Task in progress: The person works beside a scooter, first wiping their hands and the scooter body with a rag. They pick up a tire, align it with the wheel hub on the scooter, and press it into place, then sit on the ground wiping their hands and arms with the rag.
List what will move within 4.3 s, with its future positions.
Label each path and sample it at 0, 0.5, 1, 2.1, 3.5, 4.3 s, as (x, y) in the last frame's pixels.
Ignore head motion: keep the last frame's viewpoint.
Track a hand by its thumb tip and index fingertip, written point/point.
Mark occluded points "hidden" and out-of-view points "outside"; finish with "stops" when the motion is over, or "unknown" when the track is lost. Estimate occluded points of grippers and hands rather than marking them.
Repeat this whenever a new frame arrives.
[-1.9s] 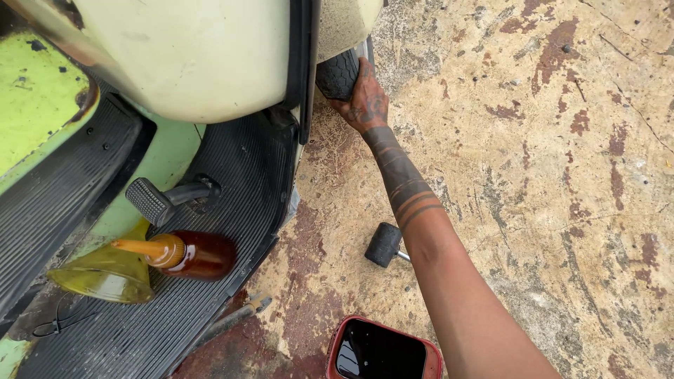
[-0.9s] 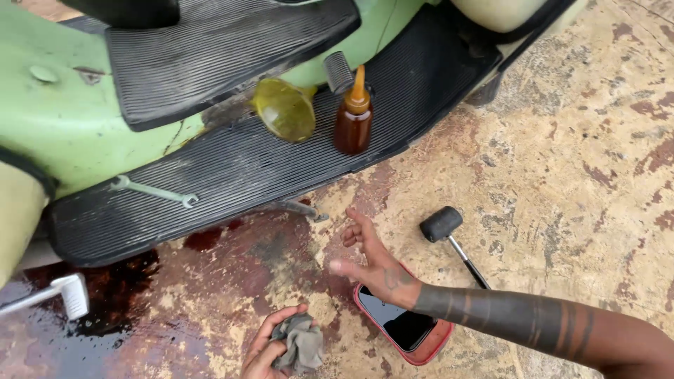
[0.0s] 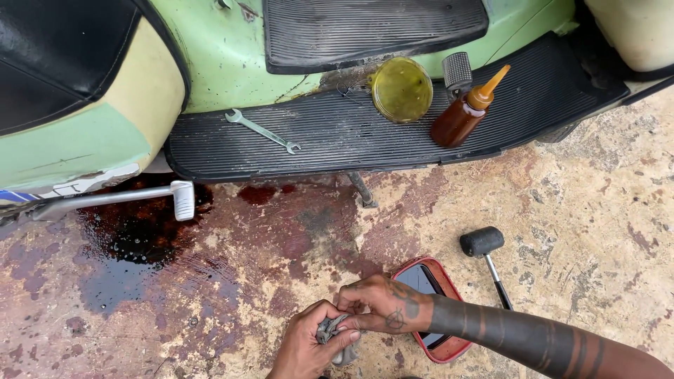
grey cloth rag: (336, 336) (324, 325) (345, 273) (343, 291) (341, 249) (341, 269)
left hand: (356, 337)/(344, 330) (300, 294)/(332, 293) (288, 282)/(329, 271) (286, 277)/(324, 261) (297, 273)/(300, 253) (343, 277)/(347, 256)
right hand: (346, 329)/(352, 317) (323, 345)/(307, 295) (338, 283)/(326, 256) (363, 287)/(332, 273) (397, 234)/(392, 236) (380, 288)/(357, 265)

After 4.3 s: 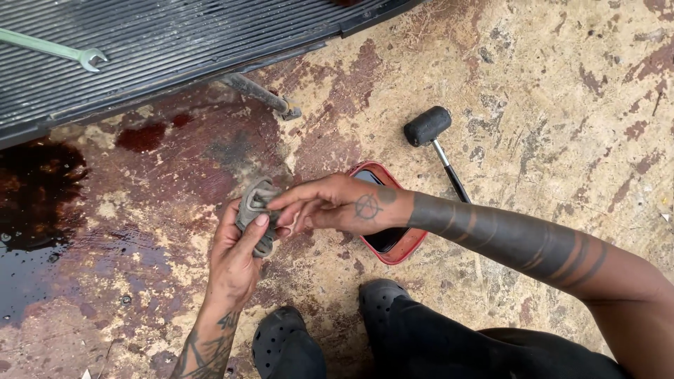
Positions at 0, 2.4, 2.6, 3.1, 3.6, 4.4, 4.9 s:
grey cloth rag: (257, 214) (278, 218) (296, 218) (90, 152) hidden hidden hidden
left hand: (264, 220)/(266, 192) (271, 218)/(283, 199) (277, 216)/(296, 192) (19, 208)/(35, 96) unknown
right hand: (309, 224)/(271, 206) (459, 211)/(449, 194) (363, 240)/(338, 192) (162, 190)/(85, 156) unknown

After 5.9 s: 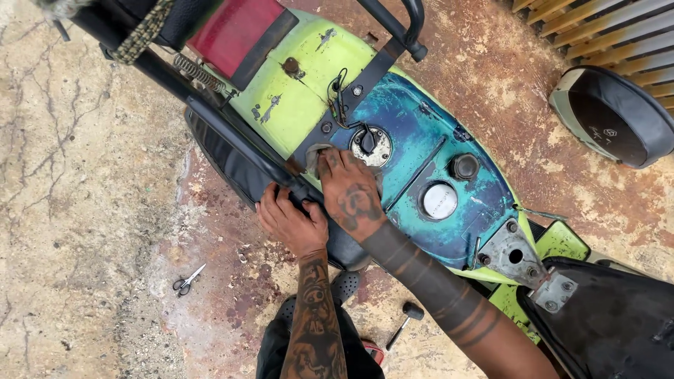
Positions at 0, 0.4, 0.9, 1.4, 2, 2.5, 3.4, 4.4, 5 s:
grey cloth rag: (317, 158) (404, 116) (378, 186) (361, 230) (180, 371) (165, 366) (186, 354) outside outside
black-handled scissors: (187, 281) (187, 281) (187, 281) (187, 281) (187, 281) (189, 283) (255, 336) outside (395, 359)
left hand: (307, 199)/(289, 186) (305, 200)/(288, 187) (297, 205)/(280, 191) (296, 202)/(283, 190) (176, 369)/(182, 357) (155, 361)/(162, 357) (183, 352)/(188, 348) outside/(306, 372) outside
right hand: (329, 168)/(325, 155) (413, 116)/(405, 100) (386, 200)/(380, 177) (375, 246)/(359, 226) (196, 368)/(193, 358) (191, 286)/(187, 274) (258, 344)/(258, 337) outside outside

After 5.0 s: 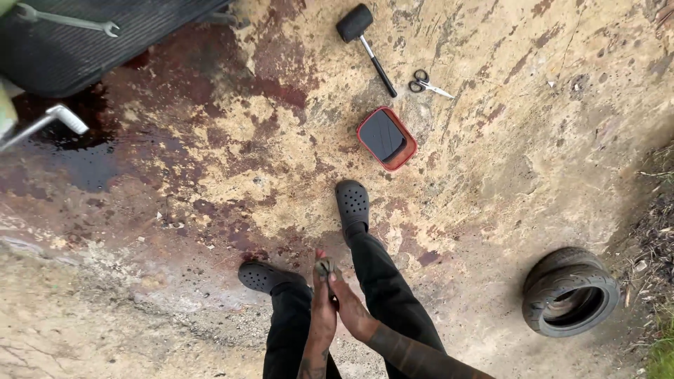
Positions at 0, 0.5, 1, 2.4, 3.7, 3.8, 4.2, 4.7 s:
grey cloth rag: (327, 278) outside hidden hidden hidden hidden hidden hidden
left hand: (324, 276)/(322, 253) outside unknown
right hand: (333, 278)/(321, 272) outside unknown

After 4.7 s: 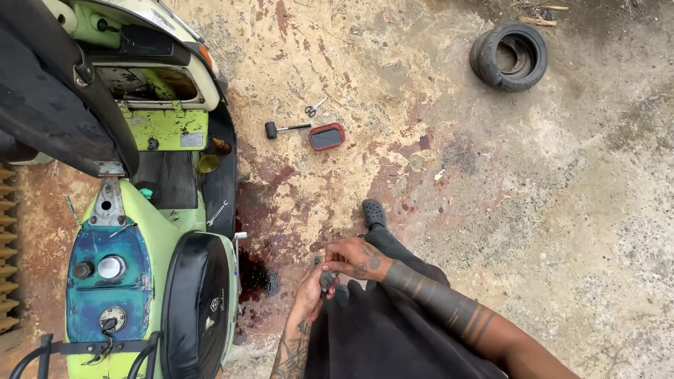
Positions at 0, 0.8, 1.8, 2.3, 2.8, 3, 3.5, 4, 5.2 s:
grey cloth rag: (327, 280) (470, 130) outside outside outside outside outside outside outside
left hand: (322, 262)/(332, 261) (456, 129)/(455, 124) outside outside outside outside outside outside outside
right hand: (325, 268)/(331, 264) (486, 106)/(485, 106) outside outside outside outside outside outside outside

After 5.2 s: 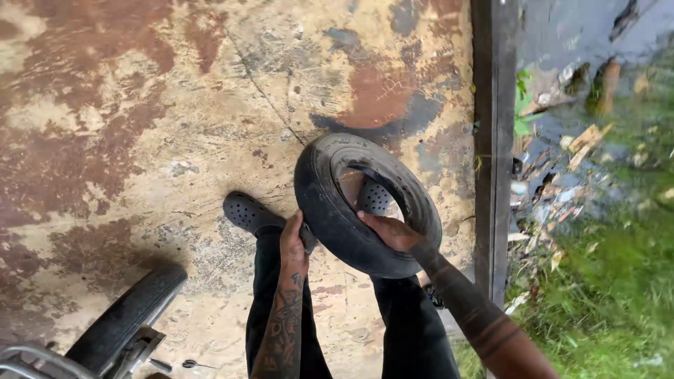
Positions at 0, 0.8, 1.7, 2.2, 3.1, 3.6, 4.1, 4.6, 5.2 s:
grey cloth rag: (307, 238) (114, 310) outside outside outside outside outside outside outside
black spare tire on rim: (366, 205) outside outside outside outside outside outside outside outside
left hand: (296, 212)/(307, 213) (88, 302)/(96, 290) outside outside outside outside outside outside outside
right hand: (368, 225)/(357, 214) outside outside outside outside outside outside outside outside

